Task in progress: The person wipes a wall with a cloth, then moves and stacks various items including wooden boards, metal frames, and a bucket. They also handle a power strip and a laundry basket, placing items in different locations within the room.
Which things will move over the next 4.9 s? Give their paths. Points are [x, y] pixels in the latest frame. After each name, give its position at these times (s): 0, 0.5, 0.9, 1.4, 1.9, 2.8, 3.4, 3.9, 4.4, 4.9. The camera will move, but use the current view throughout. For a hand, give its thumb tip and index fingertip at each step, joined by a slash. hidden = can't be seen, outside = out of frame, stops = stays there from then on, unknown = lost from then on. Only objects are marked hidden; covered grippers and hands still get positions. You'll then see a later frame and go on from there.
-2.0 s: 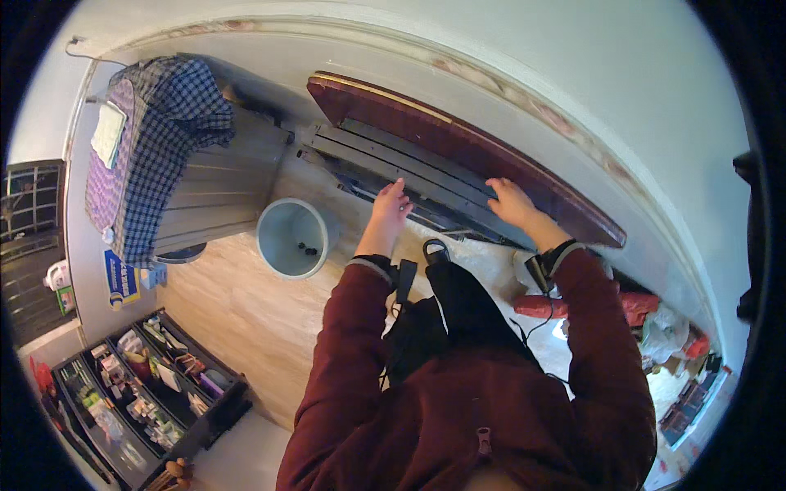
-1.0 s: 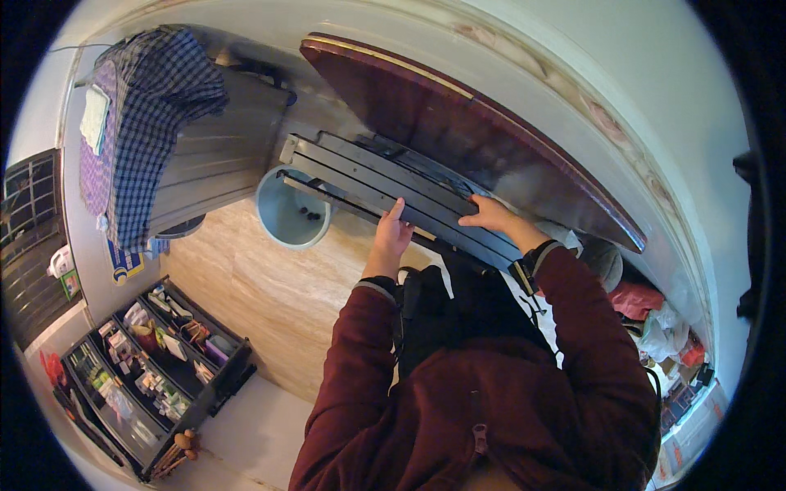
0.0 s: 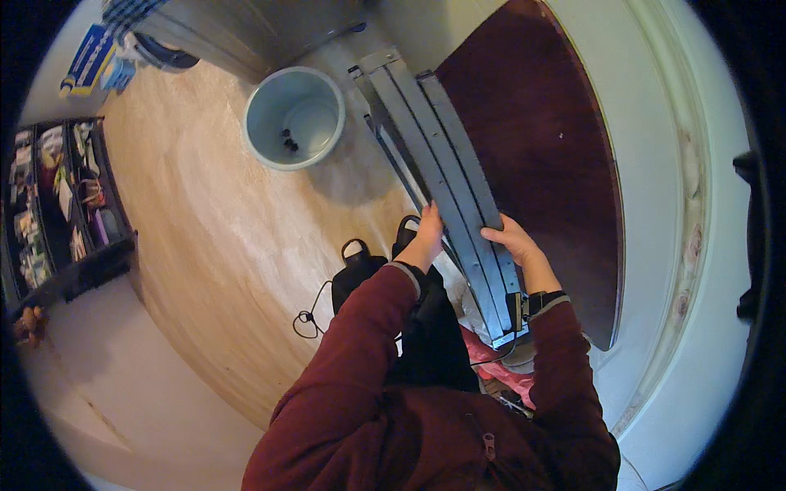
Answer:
folded gray metal rack: [448, 190] [460, 234] [388, 266] [221, 275] [147, 306] [113, 261] [136, 277] [133, 246] [171, 235] [165, 243]
left hand: [436, 197]/[444, 200] [452, 250]/[452, 247] [403, 274]/[404, 266] [243, 265]/[250, 254] [153, 291]/[160, 269] unknown
right hand: [482, 233]/[479, 218] [490, 286]/[489, 269] [424, 319]/[426, 300] [238, 305]/[248, 282] [148, 308]/[154, 285] [112, 256]/[115, 249] [112, 249]/[106, 250] [116, 161]/[110, 155] [166, 125]/[164, 118] [170, 136]/[167, 129]

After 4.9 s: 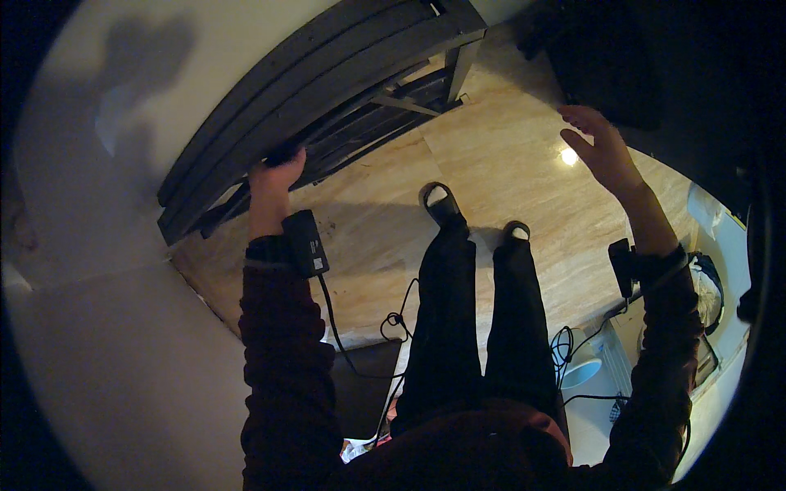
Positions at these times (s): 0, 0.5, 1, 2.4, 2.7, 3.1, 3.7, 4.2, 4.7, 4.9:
folded gray metal rack: [322, 108] [321, 94] [332, 97] [335, 90] [341, 92] [342, 95] [347, 95] [402, 122] stops
left hand: [256, 145]/[272, 132] [265, 152]/[283, 138] [320, 160]/[329, 150] [311, 168]/[318, 161] [313, 174]/[321, 164] [308, 161]/[314, 153] [321, 147]/[330, 145] [346, 191]/[355, 188] [431, 326]/[433, 315] [459, 351]/[457, 339]
right hand: [564, 134]/[563, 111] [507, 79]/[502, 57] [510, 51]/[518, 32] [530, 30]/outside [523, 21]/outside [564, 48]/[570, 38] [584, 87]/[578, 81] [588, 134]/[578, 126] [554, 182]/[546, 184] [545, 192]/[539, 195]

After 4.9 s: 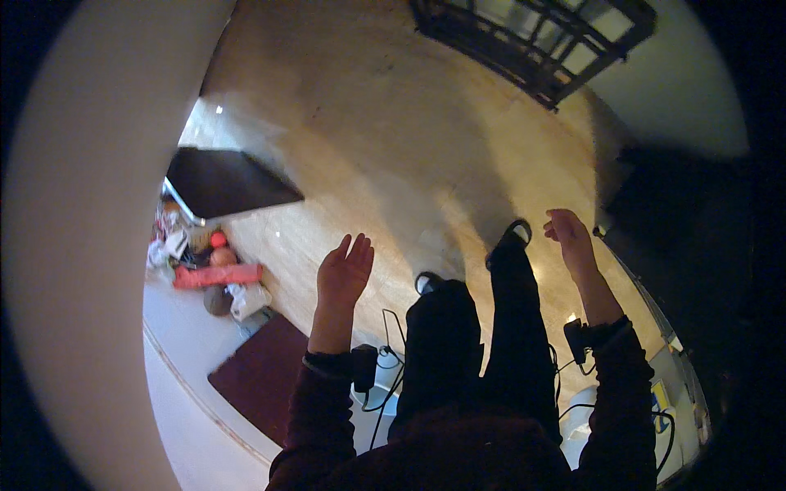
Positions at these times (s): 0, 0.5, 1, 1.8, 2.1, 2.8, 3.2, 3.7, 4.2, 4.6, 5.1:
maroon tabletop with green felt: [260, 374] [260, 374] [260, 374] [260, 374] [260, 374] [281, 361] [306, 341] [317, 329] [319, 333] [317, 334] [312, 318]
left hand: [338, 246]/[349, 235] [325, 337]/[330, 329] [350, 346]/[354, 340] [313, 404]/[315, 399] [282, 401]/[284, 402] [281, 395]/[275, 398] [293, 402]/[290, 400] [299, 402]/[299, 398] [288, 410]/[288, 406] [270, 393]/[270, 388] [260, 342]/[261, 336]
right hand: [556, 216]/[547, 215] [385, 263]/[396, 275] [336, 260]/[335, 260] [255, 337]/[253, 334] [233, 342]/[231, 341] [241, 360]/[239, 363] [244, 350]/[246, 351] [247, 346]/[250, 346] [243, 355]/[244, 352] [270, 363]/[269, 357] [309, 363]/[310, 355]

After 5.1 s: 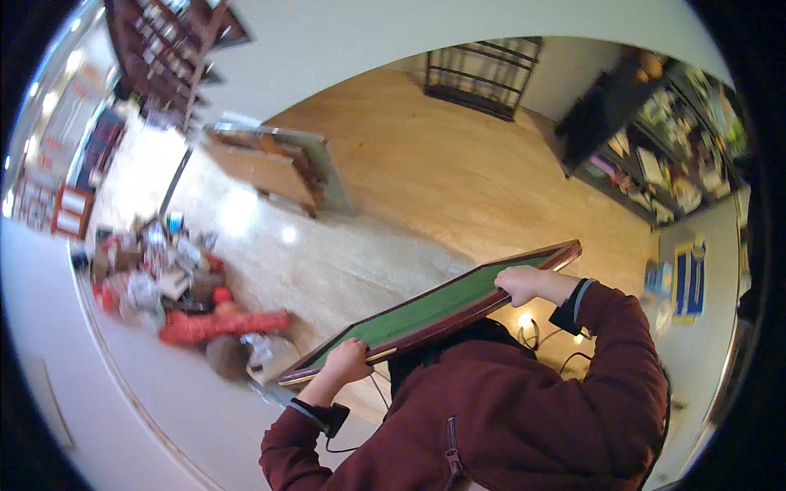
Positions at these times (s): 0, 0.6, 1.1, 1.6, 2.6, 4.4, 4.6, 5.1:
maroon tabletop with green felt: [430, 313] [444, 256] [479, 240] [507, 193] [479, 104] [460, 60] [462, 55] [465, 54]
left hand: [368, 365]/[365, 354] [403, 226]/[410, 215] [463, 170]/[471, 167] [497, 106]/[505, 105] [440, 29]/[443, 27] outside outside outside
right hand: [514, 297]/[506, 291] [535, 296]/[535, 286] [557, 274]/[559, 268] [588, 198]/[589, 194] [535, 60]/[535, 58] [520, 20]/[518, 18] [523, 18]/[521, 13] [532, 13]/[532, 4]

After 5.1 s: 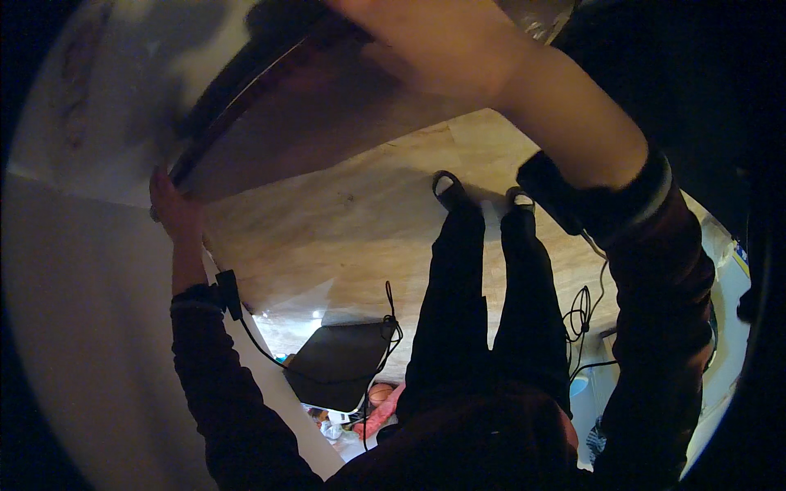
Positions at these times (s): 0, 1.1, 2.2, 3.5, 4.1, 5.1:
maroon tabletop with green felt: [344, 104] [356, 128] stops
metal-edged board: [338, 365] [338, 365] [338, 365] [338, 365] [338, 365] [308, 359]
left hand: [187, 187]/[167, 161] [456, 430]/[443, 428] [574, 427]/[562, 432] [457, 479]/[450, 481] [324, 466]/[319, 463] [284, 398]/[286, 395]
right hand: [388, 21]/outside [576, 346]/[571, 342] [522, 431]/[510, 439] [375, 470]/[367, 468] [321, 436]/[316, 430] [309, 406]/[309, 401]

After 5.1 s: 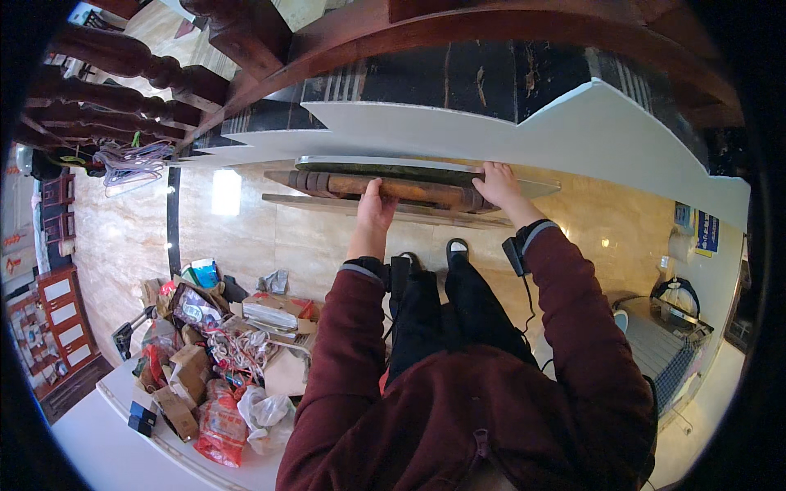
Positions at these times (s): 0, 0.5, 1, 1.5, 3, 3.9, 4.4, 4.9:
wooden folding chair: [387, 194] [369, 267] [382, 275] [454, 283] [620, 217] [622, 238] [620, 255] [623, 248]
metal-edged board: [411, 168] [411, 224] [435, 239] [524, 255] [659, 222] [646, 174] [635, 152] [611, 130]
left hand: [377, 180]/[379, 180] [369, 259]/[369, 262] [363, 273]/[363, 276] [422, 285]/[427, 285] [630, 212]/[629, 209] [640, 242]/[640, 243] [643, 271]/[641, 272] [649, 269]/[649, 268]
right hand: [478, 178]/[485, 167] [444, 246]/[443, 244] [469, 258]/[466, 256] [571, 292]/[567, 285] [689, 238]/[688, 235] [685, 190]/[682, 187] [676, 169]/[673, 163] [648, 136]/[646, 133]

